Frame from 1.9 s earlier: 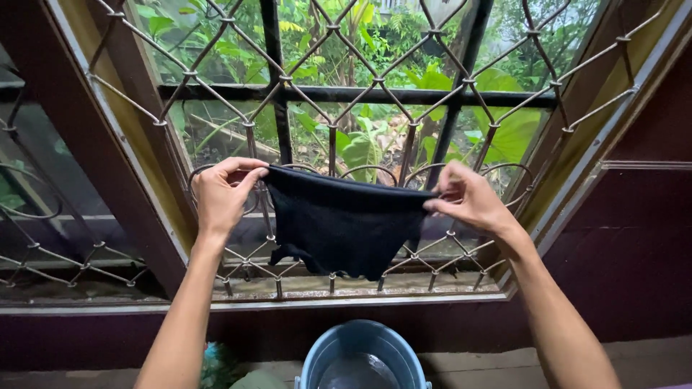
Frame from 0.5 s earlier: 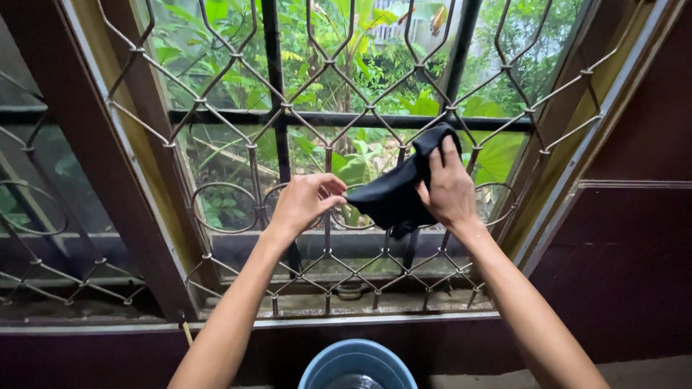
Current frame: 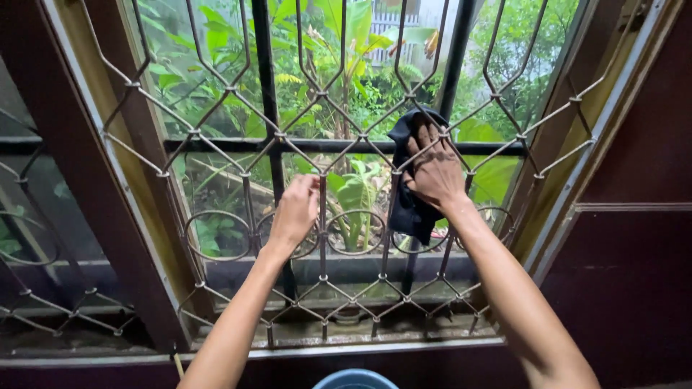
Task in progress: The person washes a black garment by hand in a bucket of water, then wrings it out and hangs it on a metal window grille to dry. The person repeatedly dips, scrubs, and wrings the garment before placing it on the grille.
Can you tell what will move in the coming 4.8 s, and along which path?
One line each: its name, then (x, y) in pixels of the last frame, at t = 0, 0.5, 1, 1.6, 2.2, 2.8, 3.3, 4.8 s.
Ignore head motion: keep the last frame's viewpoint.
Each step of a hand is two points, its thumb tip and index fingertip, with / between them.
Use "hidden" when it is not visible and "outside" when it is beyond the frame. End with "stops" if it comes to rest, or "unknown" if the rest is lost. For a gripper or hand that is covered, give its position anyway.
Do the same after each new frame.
black garment: (409, 194) (379, 154) (362, 159) (355, 162) (358, 169) (360, 165) (361, 165) (358, 158)
left hand: (315, 195)/(321, 184) (338, 175)/(340, 171) (309, 157)/(300, 146) (324, 162)/(306, 139) (310, 166)/(306, 136) (333, 180)/(334, 140) (333, 180)/(327, 135) (343, 175)/(317, 128)
right hand: (405, 172)/(408, 138) (397, 116)/(396, 104) (375, 161)/(401, 123) (388, 167)/(394, 139) (401, 180)/(405, 171) (397, 193)/(399, 159) (399, 191)/(409, 154) (380, 186)/(400, 140)

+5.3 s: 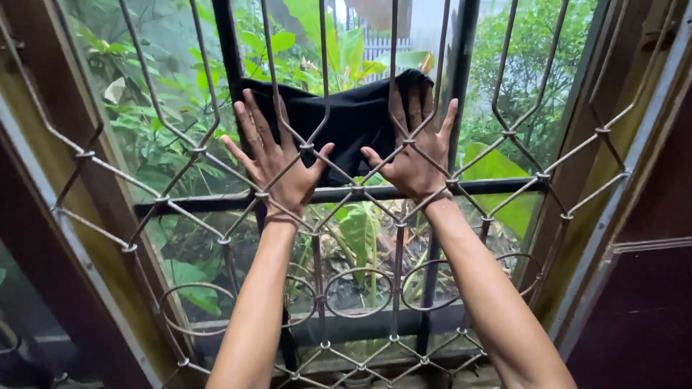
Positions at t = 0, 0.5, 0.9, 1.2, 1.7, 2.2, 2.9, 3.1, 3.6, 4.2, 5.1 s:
black garment: (344, 128) (332, 160) (319, 215) (317, 231) (318, 220) (327, 136) (422, 145) (403, 132) (317, 131) (302, 225) (382, 145)
left hand: (338, 146)/(278, 96) (325, 175)/(267, 135) (316, 247)/(267, 223) (309, 261)/(266, 237) (323, 249)/(264, 218) (318, 162)/(256, 117) (388, 182)/(401, 143) (372, 160)/(379, 121) (292, 156)/(264, 120) (298, 253)/(259, 227) (363, 177)/(355, 131)
right hand: (362, 151)/(392, 85) (359, 197)/(380, 140) (364, 253)/(350, 211) (379, 262)/(361, 236) (381, 247)/(368, 228) (370, 167)/(376, 144) (439, 183)/(461, 153) (427, 167)/(448, 130) (365, 164)/(360, 139) (351, 243)/(340, 235) (412, 183)/(418, 153)

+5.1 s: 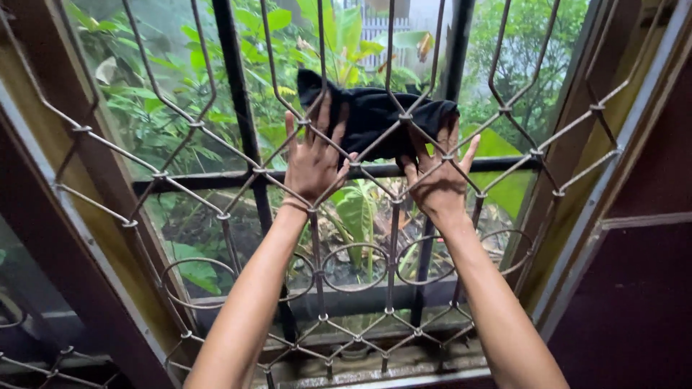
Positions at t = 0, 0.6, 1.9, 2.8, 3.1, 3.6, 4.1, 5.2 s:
black garment: (375, 121) (398, 164) (289, 173) (393, 184) (385, 211) (371, 179) (355, 82) (349, 223)
left hand: (356, 153)/(347, 106) (366, 189)/(377, 153) (285, 194)/(246, 165) (337, 209)/(363, 193) (326, 219)/(354, 205) (334, 199)/(346, 169) (326, 110)/(317, 69) (313, 252)/(303, 218)
right hand: (404, 159)/(410, 130) (413, 196)/(431, 180) (351, 186)/(337, 171) (406, 220)/(428, 198) (407, 242)/(418, 226) (404, 203)/(420, 190) (397, 112)/(408, 86) (404, 243)/(398, 217)

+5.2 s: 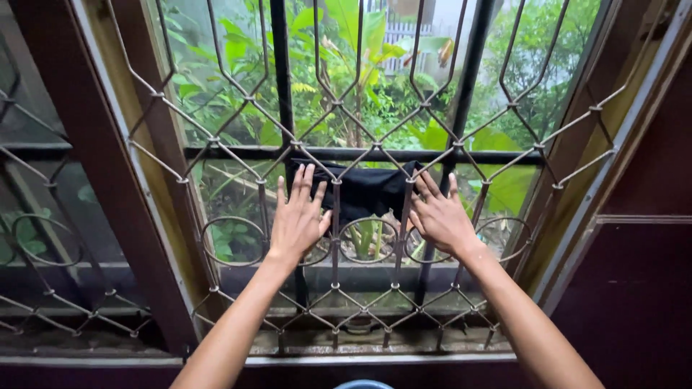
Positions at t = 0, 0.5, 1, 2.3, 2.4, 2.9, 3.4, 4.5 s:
black garment: (363, 192) (362, 161) (357, 69) (402, 181) (401, 177) (400, 135) (381, 71) (364, 199)
left hand: (330, 214)/(324, 184) (339, 185)/(321, 152) (345, 99)/(321, 59) (362, 200)/(377, 179) (365, 195)/(378, 174) (364, 147)/(372, 122) (359, 102)/(348, 74) (334, 214)/(320, 190)
right hand: (410, 214)/(406, 192) (408, 184)/(403, 157) (380, 102)/(397, 70) (416, 210)/(431, 200) (414, 208)/(432, 198) (419, 174)/(432, 171) (404, 92)/(430, 75) (410, 222)/(404, 203)

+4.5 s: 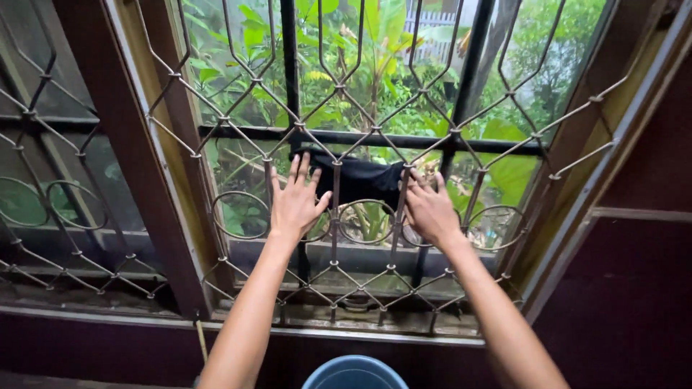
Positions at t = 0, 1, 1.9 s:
black garment: (360, 182) (352, 174) (297, 149)
left hand: (331, 194)/(319, 171) (314, 186)/(304, 157) (297, 163)/(281, 130)
right hand: (403, 205)/(399, 187) (410, 194)/(407, 172) (301, 194)/(299, 187)

